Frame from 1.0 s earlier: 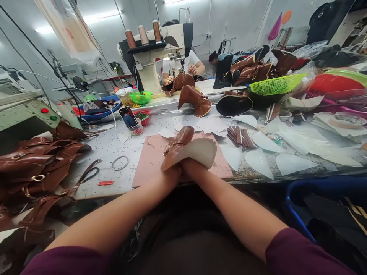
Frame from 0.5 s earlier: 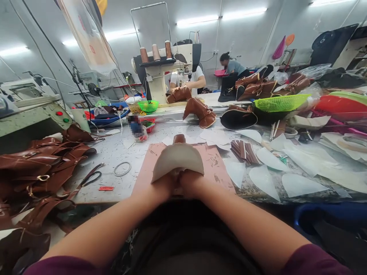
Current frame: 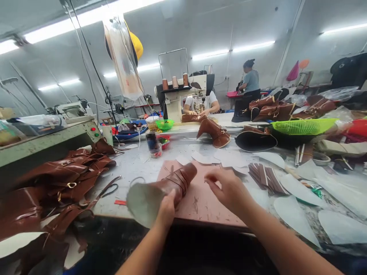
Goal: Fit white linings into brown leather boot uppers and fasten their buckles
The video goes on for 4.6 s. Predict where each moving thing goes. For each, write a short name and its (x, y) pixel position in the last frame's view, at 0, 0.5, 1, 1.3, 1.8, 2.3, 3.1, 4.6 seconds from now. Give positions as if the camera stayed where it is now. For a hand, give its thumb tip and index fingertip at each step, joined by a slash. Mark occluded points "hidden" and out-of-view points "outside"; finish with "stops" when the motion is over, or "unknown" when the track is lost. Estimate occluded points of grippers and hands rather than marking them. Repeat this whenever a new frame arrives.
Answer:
brown leather boot upper: (165, 191) (188, 203) (194, 234) (197, 237) (196, 238) (203, 217) (169, 186) (160, 202)
left hand: (175, 187)/(181, 190) (172, 197)/(180, 191) (185, 249)/(186, 216) (185, 227)/(190, 212) (180, 216)/(188, 214) (185, 222)/(198, 212) (162, 190)/(181, 178) (167, 227)/(164, 201)
right hand: (204, 182)/(201, 182) (207, 179)/(204, 180) (210, 261)/(188, 234) (212, 248)/(198, 236) (201, 248)/(188, 227) (210, 205)/(200, 173) (201, 205)/(190, 195) (183, 206)/(184, 200)

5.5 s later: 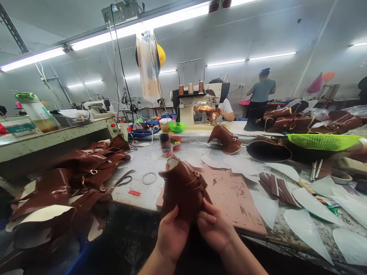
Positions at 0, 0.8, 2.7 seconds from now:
left hand: (180, 203)/(184, 193) (180, 202)/(183, 190) (212, 200)/(214, 196)
right hand: (202, 199)/(206, 202) (204, 196)/(204, 197) (212, 196)/(212, 180)

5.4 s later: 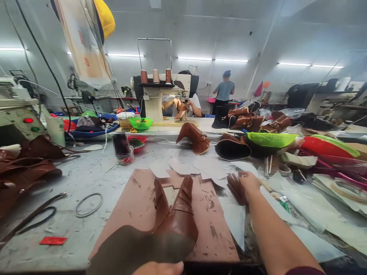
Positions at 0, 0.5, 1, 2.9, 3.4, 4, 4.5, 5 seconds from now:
brown leather boot upper: hidden (176, 220) (167, 219) outside outside outside (171, 273) (172, 264)
narrow brown leather strip: (241, 183) (192, 227) (181, 250) hidden hidden hidden hidden hidden
right hand: (236, 170)/(238, 170) (200, 231)/(194, 227) (187, 250)/(184, 252) unknown

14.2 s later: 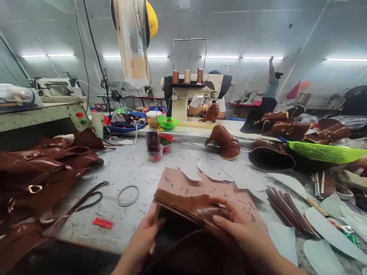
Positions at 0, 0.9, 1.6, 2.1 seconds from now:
black boot lining with tan edge: (175, 231) outside (229, 264) (219, 246)
left hand: (173, 214)/(174, 212) (208, 273)/(206, 265) outside outside/(211, 257)
right hand: (211, 216)/(206, 201) outside outside outside

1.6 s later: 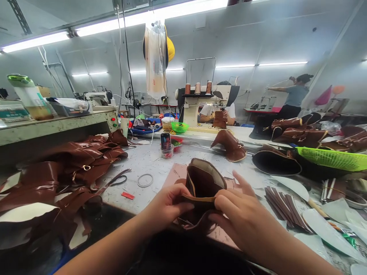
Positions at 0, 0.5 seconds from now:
black boot lining with tan edge: (202, 196) (197, 186)
left hand: (195, 202)/(191, 203) (196, 198)/(193, 194)
right hand: (215, 207)/(222, 218) (214, 197)/(224, 207)

